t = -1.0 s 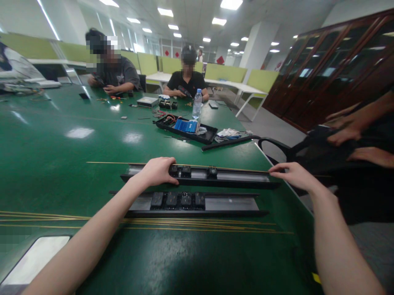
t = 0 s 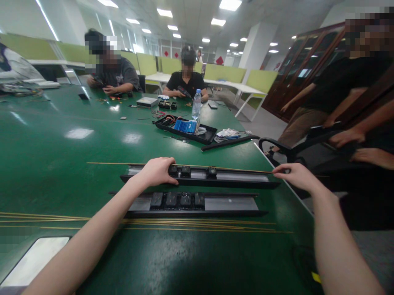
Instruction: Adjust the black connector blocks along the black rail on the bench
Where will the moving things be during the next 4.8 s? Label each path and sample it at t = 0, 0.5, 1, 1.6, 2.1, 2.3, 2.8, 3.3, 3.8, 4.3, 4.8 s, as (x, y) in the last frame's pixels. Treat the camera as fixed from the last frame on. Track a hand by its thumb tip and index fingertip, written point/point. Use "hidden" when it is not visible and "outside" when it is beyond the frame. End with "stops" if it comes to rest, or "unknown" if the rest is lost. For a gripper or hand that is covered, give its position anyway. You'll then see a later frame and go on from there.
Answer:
right hand: (274, 174)/(274, 174) (276, 175)/(275, 174) (248, 165)/(242, 157) (219, 169)/(216, 169) (219, 169)/(213, 169) (220, 169)/(214, 169) (219, 168)/(216, 169) (222, 169)/(217, 169) (227, 169)/(223, 169) (243, 171)/(241, 171) (253, 171)/(252, 172)

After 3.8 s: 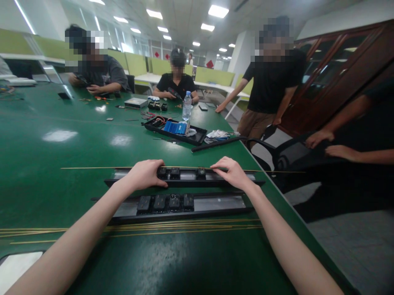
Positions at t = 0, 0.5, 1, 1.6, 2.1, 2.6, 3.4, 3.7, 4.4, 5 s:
right hand: (215, 169)/(211, 169) (231, 170)/(229, 170) (239, 170)/(238, 171) (246, 171)/(245, 171) (252, 172)/(251, 172) (256, 173)/(255, 172) (262, 172)/(262, 172) stops

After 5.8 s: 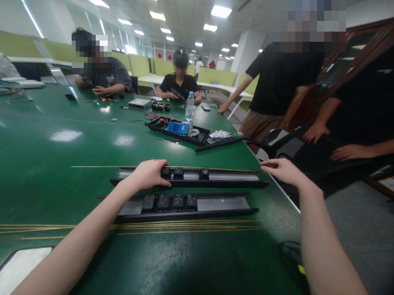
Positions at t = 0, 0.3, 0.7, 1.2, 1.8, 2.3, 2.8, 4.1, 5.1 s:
right hand: (261, 168)/(259, 166) (236, 164)/(231, 159) (213, 170)/(209, 171) (213, 170)/(208, 171) (212, 169)/(206, 171) (211, 169)/(206, 170) (211, 169)/(208, 170) (214, 169)/(210, 169) (218, 169)/(213, 170)

